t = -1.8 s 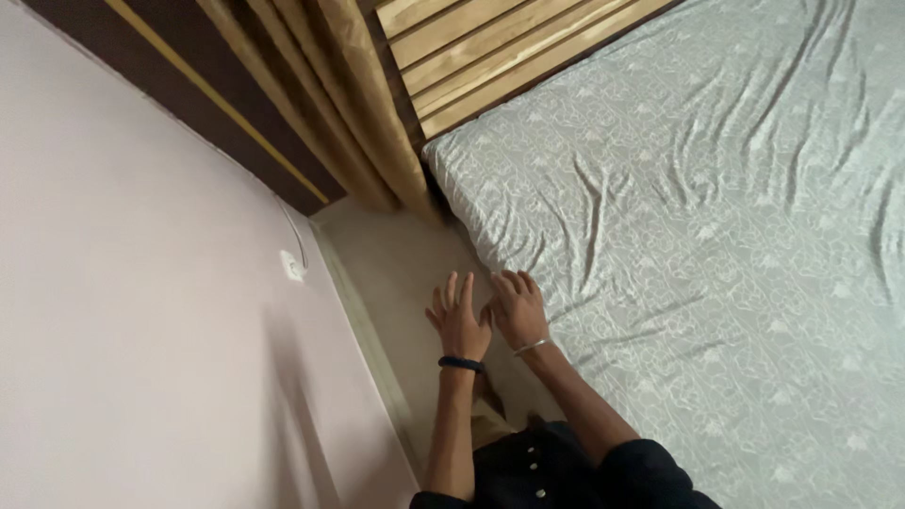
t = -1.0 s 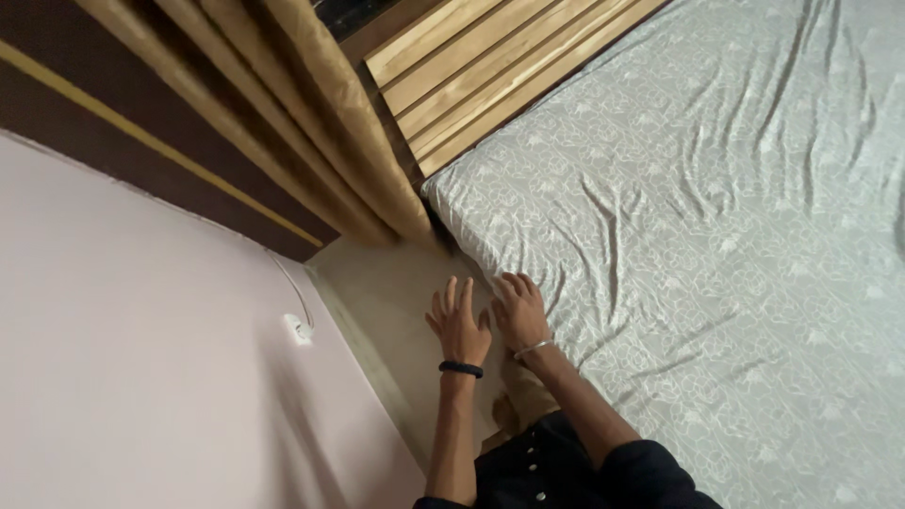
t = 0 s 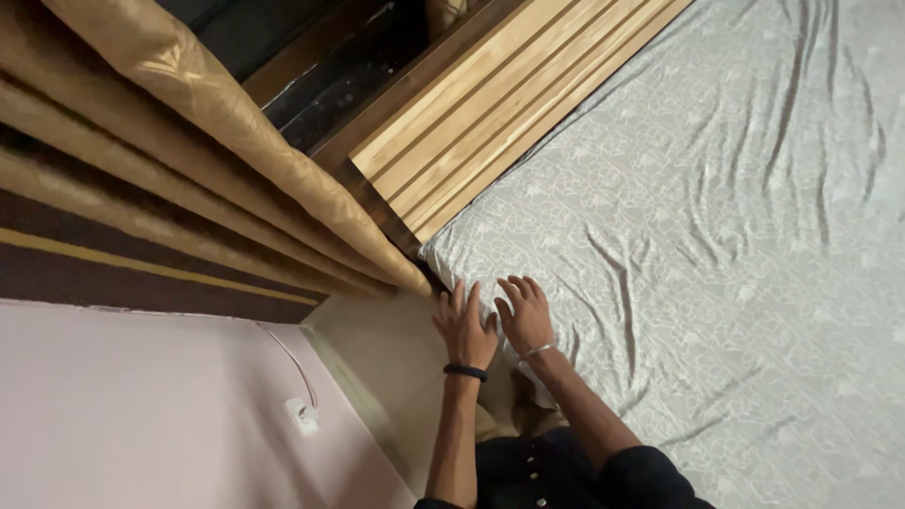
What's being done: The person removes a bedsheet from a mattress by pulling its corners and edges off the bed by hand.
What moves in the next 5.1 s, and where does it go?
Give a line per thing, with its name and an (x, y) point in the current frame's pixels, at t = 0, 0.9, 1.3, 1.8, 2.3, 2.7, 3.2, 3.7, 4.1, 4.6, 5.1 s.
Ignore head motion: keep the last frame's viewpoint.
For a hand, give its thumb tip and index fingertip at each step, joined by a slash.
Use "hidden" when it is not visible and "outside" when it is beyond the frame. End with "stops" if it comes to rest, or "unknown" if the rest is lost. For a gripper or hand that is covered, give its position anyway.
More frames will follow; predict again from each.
gray floral bedsheet: (728, 266) (728, 266) (728, 266) (728, 266) (728, 266) (728, 266) (728, 266) (728, 266) (637, 280) (638, 284) (648, 288)
left hand: (494, 316)/(477, 283) (464, 288)/(458, 254) (471, 286)/(469, 252) (470, 281)/(469, 249) (465, 278)/(468, 251) (460, 273)/(460, 248) (456, 265)/(454, 249) (460, 263)/(455, 247) (455, 260)/(454, 257) (467, 283)/(466, 282) (470, 271)/(464, 254)
right hand: (499, 302)/(501, 280) (472, 276)/(481, 259) (474, 274)/(485, 255) (474, 268)/(485, 248) (477, 265)/(489, 246) (478, 270)/(488, 253) (470, 271)/(478, 255) (468, 275)/(475, 257) (470, 271)/(476, 258) (481, 270)/(496, 263) (495, 288)/(495, 291)

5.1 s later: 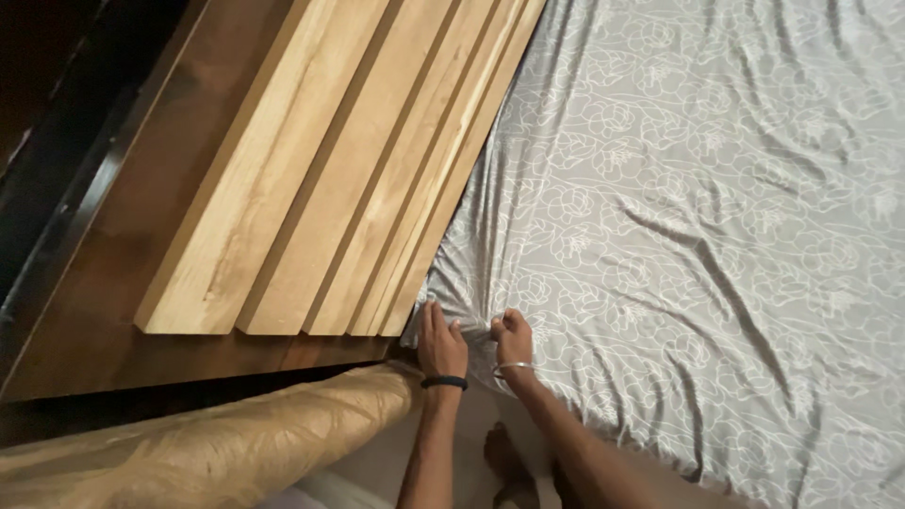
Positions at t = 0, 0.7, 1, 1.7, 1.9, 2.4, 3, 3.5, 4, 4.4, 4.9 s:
gray floral bedsheet: (710, 238) (730, 232) (747, 229) (758, 205) (773, 204) (795, 190) (791, 196) (755, 187) (723, 170) (701, 164) (684, 174)
left hand: (456, 320)/(435, 301) (466, 320)/(460, 318) (482, 335)/(481, 330) (490, 355)/(487, 349) (486, 342)/(480, 336) (477, 297)/(475, 289) (499, 286)/(502, 285) (436, 333)/(441, 322) (430, 337)/(428, 334) (441, 330)/(439, 329) (452, 323)/(450, 323)
right hand: (495, 320)/(496, 323) (516, 327)/(514, 331) (496, 300)/(512, 289) (502, 291)/(507, 294) (511, 295)/(516, 298) (510, 298)/(514, 301) (521, 309)/(524, 311) (498, 287)/(503, 289) (463, 343)/(465, 333) (458, 352)/(459, 325) (452, 339)/(451, 328)

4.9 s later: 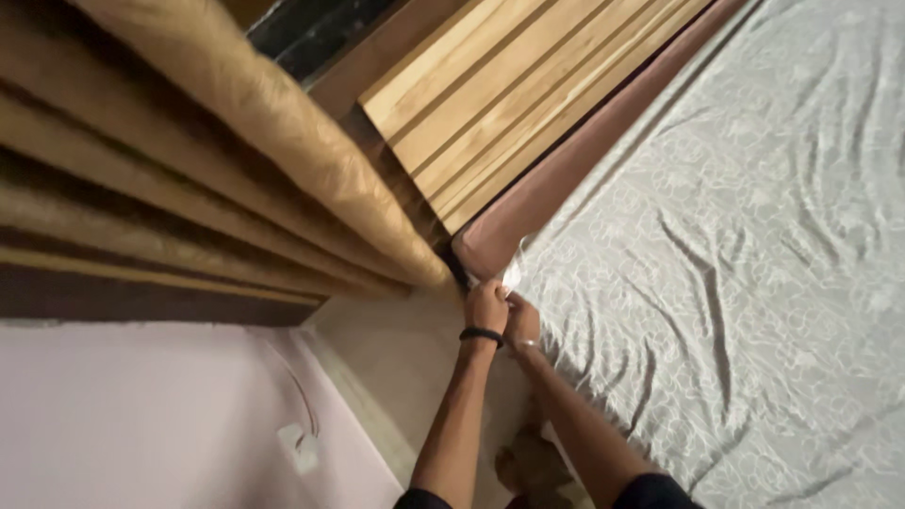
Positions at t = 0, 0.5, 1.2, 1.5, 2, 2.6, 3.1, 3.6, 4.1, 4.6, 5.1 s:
gray floral bedsheet: (756, 266) (760, 259) (763, 241) (769, 244) (769, 242) (768, 244) (772, 259) (792, 273) (796, 272) (784, 271) (767, 252)
left hand: (506, 286)/(503, 286) (518, 290)/(515, 289) (489, 306)/(497, 297) (522, 311)/(502, 297) (510, 307)/(503, 309) (518, 324)/(519, 330) (508, 339)/(500, 328) (529, 354)/(517, 331) (532, 372)/(528, 360) (538, 382)/(537, 367) (480, 369)/(486, 359)
right hand: (498, 301)/(501, 294) (512, 297)/(514, 297) (534, 293)/(540, 294) (542, 289)/(548, 302) (551, 286)/(545, 278) (540, 339)/(532, 329) (543, 341)/(550, 340) (549, 364)/(561, 374) (572, 349)/(553, 340) (553, 377)/(545, 363) (554, 380)/(548, 373)

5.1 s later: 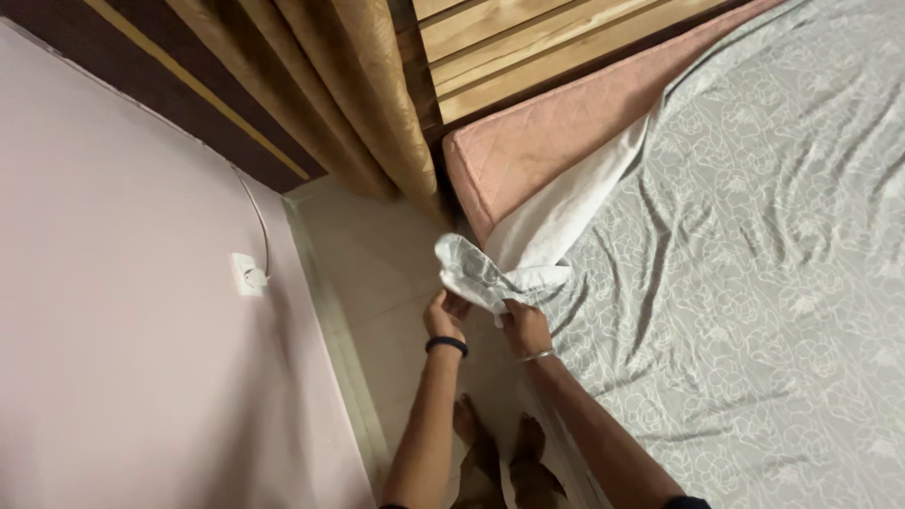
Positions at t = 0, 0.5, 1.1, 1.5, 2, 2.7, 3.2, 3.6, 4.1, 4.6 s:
gray floral bedsheet: (742, 254) (740, 255) (733, 260) (734, 266) (737, 277) (738, 300) (740, 302) (739, 298) (740, 305) (724, 301)
left hand: (443, 290)/(452, 284) (496, 304)/(490, 305) (473, 291)/(467, 305) (473, 291)/(467, 309) (454, 290)/(460, 298) (508, 355)/(500, 337) (503, 353)/(493, 363) (499, 350)/(491, 365) (502, 343)/(493, 358) (477, 349)/(475, 341)
right hand: (504, 314)/(502, 308) (470, 281)/(469, 278) (502, 312)/(500, 298) (493, 330)/(501, 307) (505, 334)/(509, 335) (500, 319)/(504, 323) (506, 322)/(506, 312) (536, 371)/(529, 356) (518, 388)/(524, 373) (520, 400)/(527, 403)

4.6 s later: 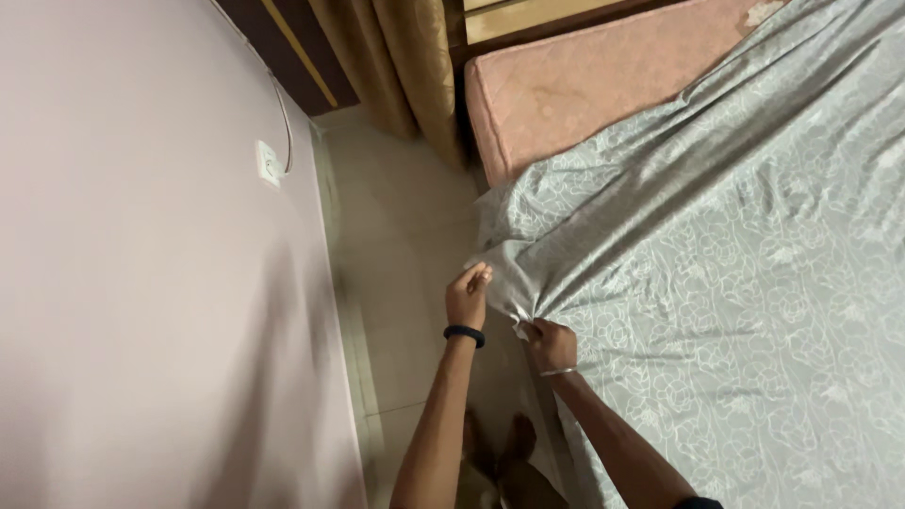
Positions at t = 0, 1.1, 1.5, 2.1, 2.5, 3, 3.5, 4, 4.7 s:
gray floral bedsheet: (738, 240) (753, 263) (762, 278) (763, 302) (761, 306) (751, 303) (738, 302) (732, 302) (728, 313)
left hand: (486, 272)/(485, 266) (526, 338)/(515, 341) (537, 331)/(519, 341) (527, 333)/(514, 327) (530, 411)/(527, 395) (552, 416)/(541, 410) (545, 409)/(527, 415) (537, 404)/(522, 411) (537, 397)/(524, 406)
right hand: (521, 324)/(528, 328) (556, 315)/(552, 295) (564, 372)/(567, 351) (552, 398)/(557, 396) (555, 401)/(558, 398) (551, 385)/(555, 386) (566, 374)/(569, 360) (546, 439)/(556, 417) (556, 437)/(561, 438)

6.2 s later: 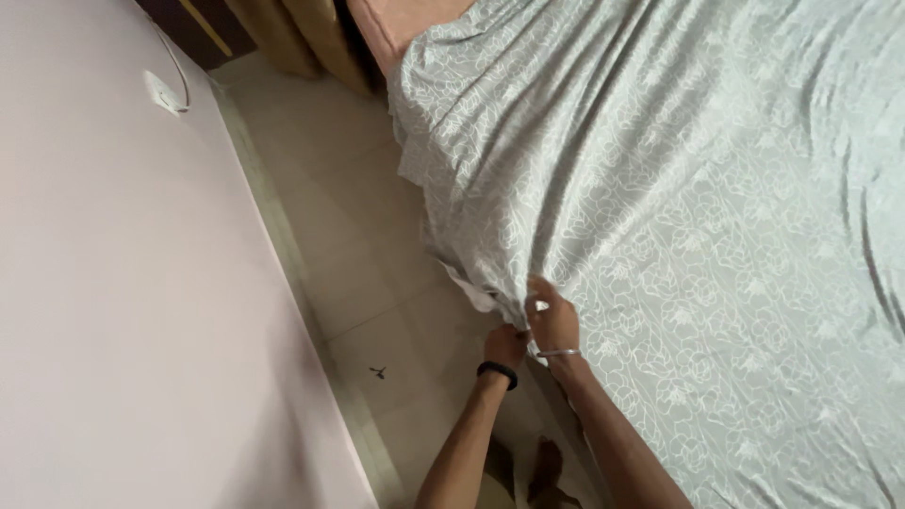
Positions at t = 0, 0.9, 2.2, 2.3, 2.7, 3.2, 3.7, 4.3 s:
gray floral bedsheet: (679, 198) (692, 210) (661, 229) (662, 233) (670, 242) (683, 278) (677, 298) (679, 299)
left hand: (527, 329)/(517, 336) (532, 327)/(514, 338) (526, 389)/(522, 390) (519, 392)/(516, 394) (528, 402)/(522, 401) (548, 413)/(534, 417) (531, 419)/(521, 410) outside/(538, 490)
right hand: (532, 303)/(532, 278) (536, 369)/(551, 375) (521, 377)/(527, 376) (517, 374)/(523, 375) (552, 400)/(556, 390) (552, 467)/(569, 440) (558, 479)/(567, 482) (564, 503)/(572, 501)

